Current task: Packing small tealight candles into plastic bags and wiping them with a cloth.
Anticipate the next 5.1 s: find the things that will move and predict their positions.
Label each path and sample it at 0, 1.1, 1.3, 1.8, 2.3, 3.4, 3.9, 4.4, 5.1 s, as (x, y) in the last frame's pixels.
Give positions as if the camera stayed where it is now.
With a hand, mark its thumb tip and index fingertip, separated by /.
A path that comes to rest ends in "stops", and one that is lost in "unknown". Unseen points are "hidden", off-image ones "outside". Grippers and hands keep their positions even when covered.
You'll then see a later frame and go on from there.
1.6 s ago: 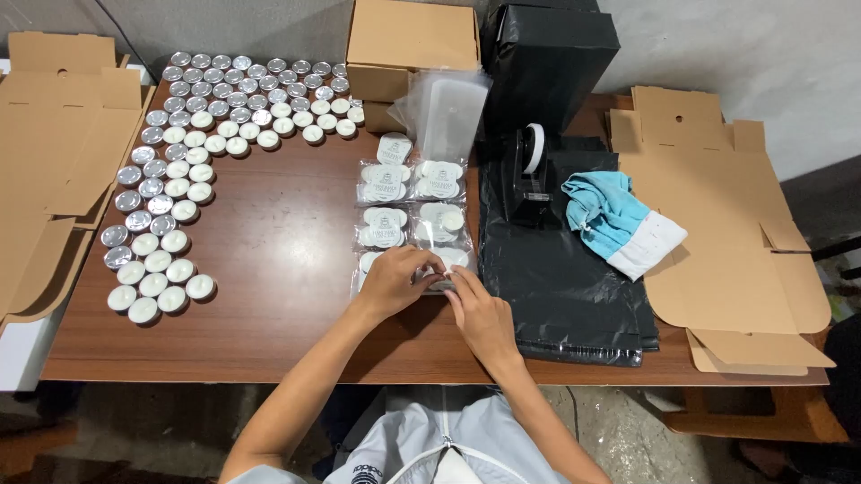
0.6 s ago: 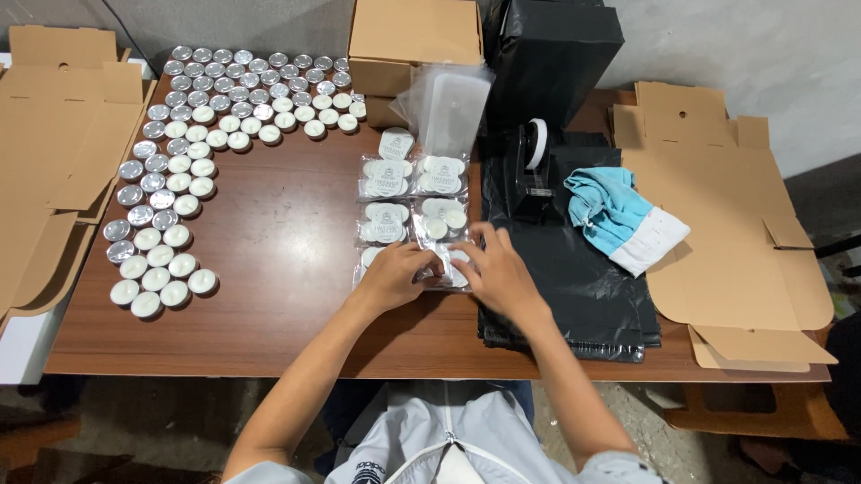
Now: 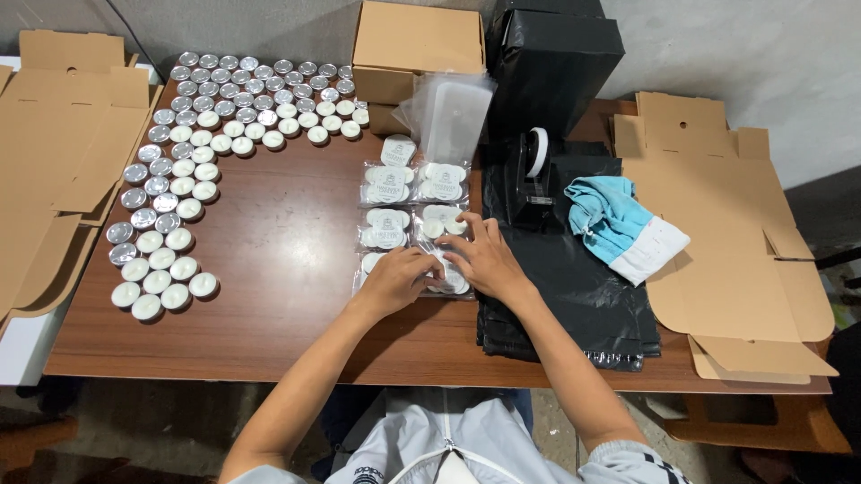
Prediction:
white tealight candle: (318, 134) (318, 134) (318, 134) (318, 134) (318, 134) (318, 134) (317, 134) (328, 153) (362, 157)
left hand: (432, 283)/(437, 274) (450, 289)/(445, 253) (450, 290)/(441, 255) (443, 286)/(441, 269) (441, 284)/(441, 269) (393, 234)/(390, 221) (331, 163)/(320, 137) (336, 166)/(323, 142) (372, 177)/(365, 142)
right hand: (444, 255)/(443, 242) (461, 234)/(468, 214) (456, 234)/(464, 220) (446, 239)/(436, 235) (441, 250)/(432, 235) (437, 256)/(435, 220) (438, 248)/(436, 214) (439, 245)/(440, 212) (631, 208)/(642, 193)

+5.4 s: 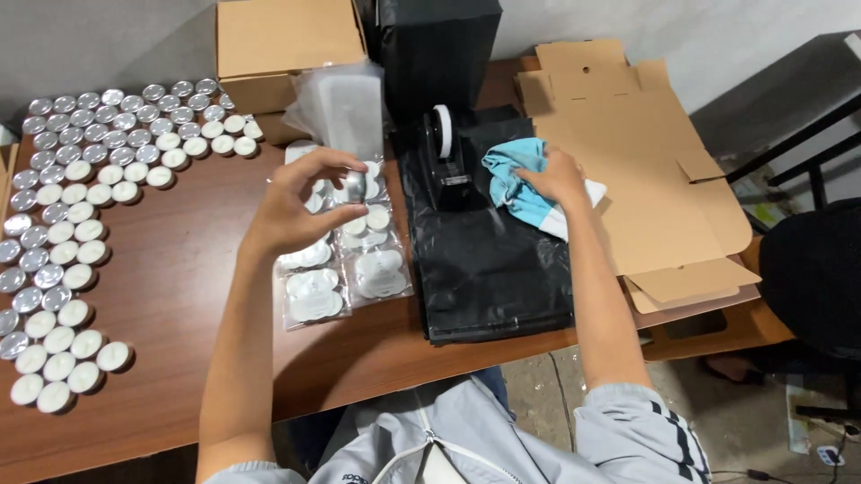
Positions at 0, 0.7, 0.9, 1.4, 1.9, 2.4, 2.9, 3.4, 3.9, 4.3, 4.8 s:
blue and white cloth: (529, 186) (490, 209) (471, 211) (451, 205) (448, 201) (453, 211) (459, 223) (462, 242) (454, 211) (455, 218) (458, 209)
white tealight candle: (355, 187) (473, 191) (454, 189) (435, 188) (434, 196) (432, 196) (446, 201) (437, 190) (430, 191) (436, 191) (435, 179)
left hand: (368, 211)/(362, 166) (479, 206)/(475, 165) (465, 205)/(459, 162) (444, 203)/(444, 164) (440, 209)/(440, 177) (440, 209)/(441, 178) (455, 210)/(457, 189) (448, 196)/(438, 173) (442, 203)/(436, 173) (446, 209)/(434, 173) (438, 194)/(423, 176)
right hand: (516, 169)/(543, 153) (485, 201)/(486, 184) (458, 253)/(467, 178) (467, 213)/(448, 195) (454, 186)/(451, 179) (443, 202)/(445, 183) (459, 169)/(450, 165) (452, 213)/(449, 181) (464, 210)/(446, 206) (473, 211)/(442, 216) (471, 205)/(446, 208)

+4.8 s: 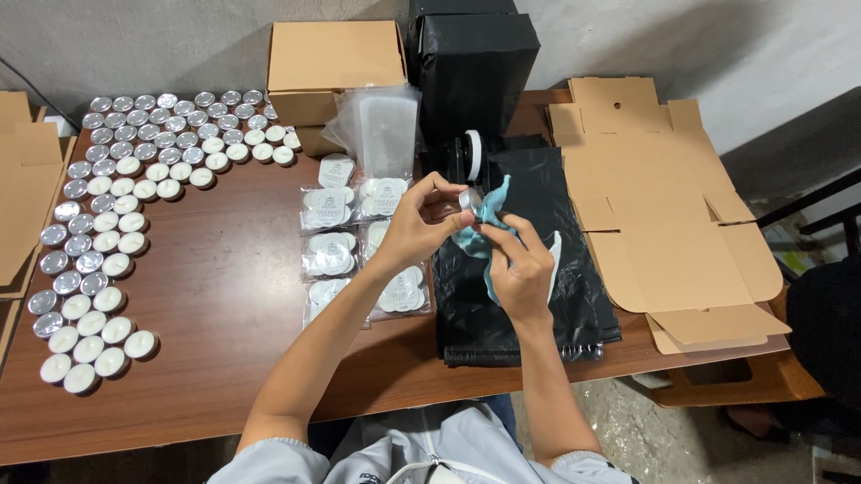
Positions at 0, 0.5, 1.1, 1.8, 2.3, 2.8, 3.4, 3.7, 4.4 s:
blue and white cloth: (491, 231) (493, 226) (501, 238) (492, 240) (488, 234) (485, 235) (496, 216) (501, 208) (505, 223)
white tealight candle: (470, 200) (472, 214) (481, 218) (472, 214) (466, 209) (469, 204) (464, 204) (464, 204) (466, 211)
left hand: (470, 215)/(457, 196) (473, 230)/(471, 207) (480, 225)/(483, 198) (474, 220)/(481, 193) (477, 221)/(475, 184) (466, 216)/(464, 186) (466, 218)/(461, 190) stops
right hand: (502, 228)/(477, 229) (493, 221)/(482, 207) (510, 201)/(506, 179) (493, 217)/(495, 200) (493, 218)/(502, 196) (492, 209)/(496, 184) (496, 212)/(502, 197) (523, 206)/(508, 192) (514, 223)/(479, 208)

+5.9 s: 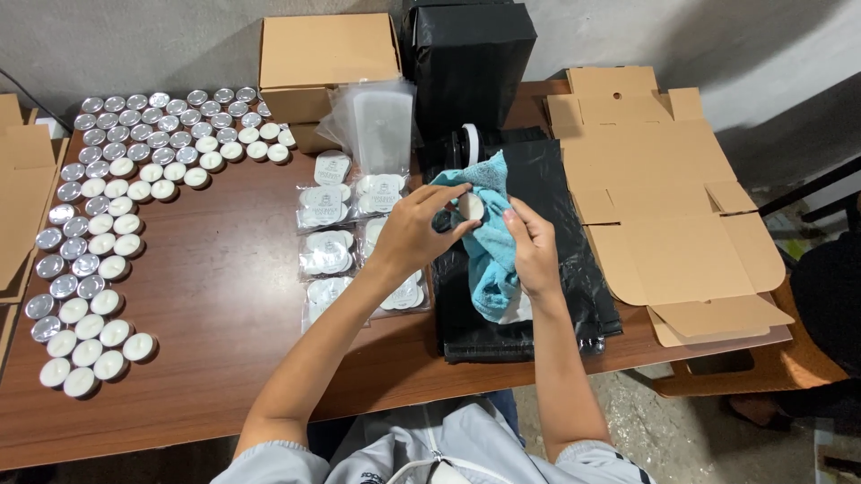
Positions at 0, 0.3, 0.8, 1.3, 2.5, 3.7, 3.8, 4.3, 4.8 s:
blue and white cloth: (494, 239) (491, 250) (479, 223) (496, 255) (491, 237) (539, 215) (566, 207) (564, 239) (564, 239)
white tealight candle: (471, 207) (484, 218) (489, 220) (494, 222) (477, 218) (466, 216) (448, 199) (411, 249) (429, 270)
left hand: (473, 221)/(470, 186) (486, 234)/(479, 207) (484, 232)/(486, 211) (492, 235)/(495, 207) (477, 235)/(481, 202) (469, 234)/(475, 210) (450, 216)/(453, 187) (414, 260)/(409, 233) (409, 308)/(404, 268)
right hand: (508, 209)/(498, 197) (498, 201)/(489, 188) (495, 228)/(486, 218) (516, 203)/(497, 192) (501, 208)/(514, 188) (563, 199)/(592, 190) (591, 182)/(614, 171) (429, 264)/(433, 226) (427, 286)/(434, 254)

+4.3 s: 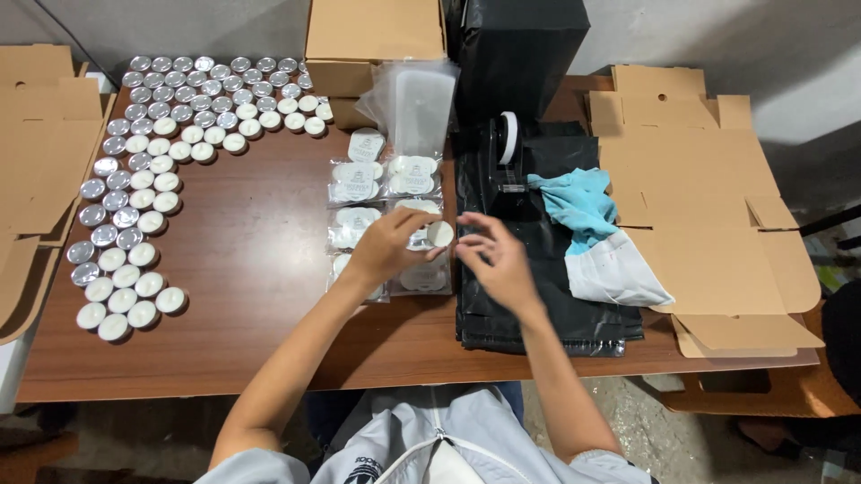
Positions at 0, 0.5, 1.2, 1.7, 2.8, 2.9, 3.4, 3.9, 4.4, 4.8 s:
white tealight candle: (440, 234) (455, 257) (453, 288) (438, 297) (433, 269) (434, 267) (430, 254) (427, 240) stops
left hand: (441, 245)/(439, 218) (432, 292)/(431, 252) (411, 294)/(417, 275) (412, 282)/(416, 273) (412, 285)/(419, 272) (411, 282)/(417, 272) (411, 284)/(416, 273) (407, 282)/(413, 271) (406, 284)/(408, 255) (408, 289)/(406, 252)
right hand: (457, 250)/(465, 213) (452, 272)/(461, 242) (451, 300)/(459, 273) (436, 310)/(444, 284) (430, 284)/(449, 282) (432, 284)/(444, 285) (424, 292)/(433, 277) (423, 300)/(431, 255) (431, 270)/(435, 255) (426, 266)/(426, 248)

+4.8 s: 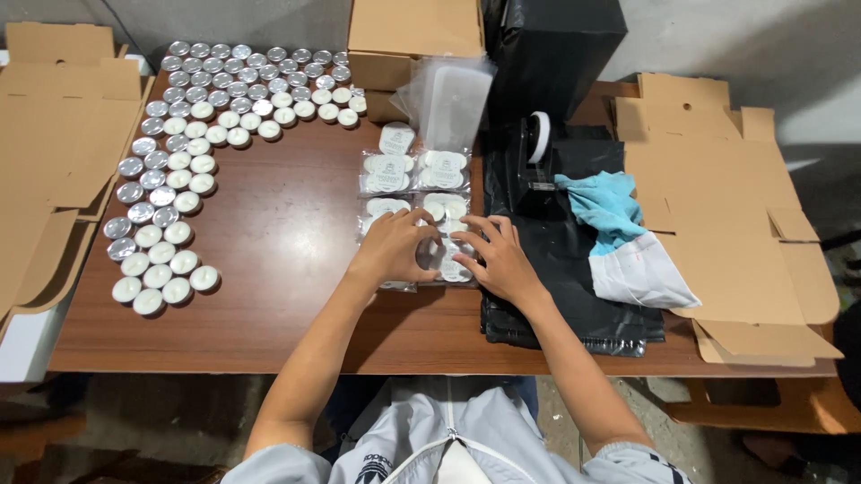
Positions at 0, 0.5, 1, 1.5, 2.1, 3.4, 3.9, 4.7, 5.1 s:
blue and white cloth: (620, 239) (620, 239) (620, 239) (620, 239) (620, 239) (583, 200) (587, 189) (580, 200) (582, 199)
white tealight candle: (204, 277) (204, 277) (199, 277) (224, 284) (407, 196) (566, 188) (569, 190) (560, 177) (558, 198)
left hand: (436, 277)/(435, 242) (329, 211)/(325, 197) (214, 286)/(188, 273) (242, 283)/(213, 279) (421, 212)/(417, 180) (566, 200)/(582, 167) (570, 201)/(575, 168) (556, 185)/(572, 155) (555, 203)/(574, 176)
right hand: (454, 256)/(455, 239) (446, 260)/(451, 233) (434, 263)/(441, 236) (436, 264)/(443, 238) (603, 218)/(621, 199) (575, 207)/(592, 189) (602, 172)/(588, 166) (569, 202)/(563, 201) (586, 182)/(584, 180)

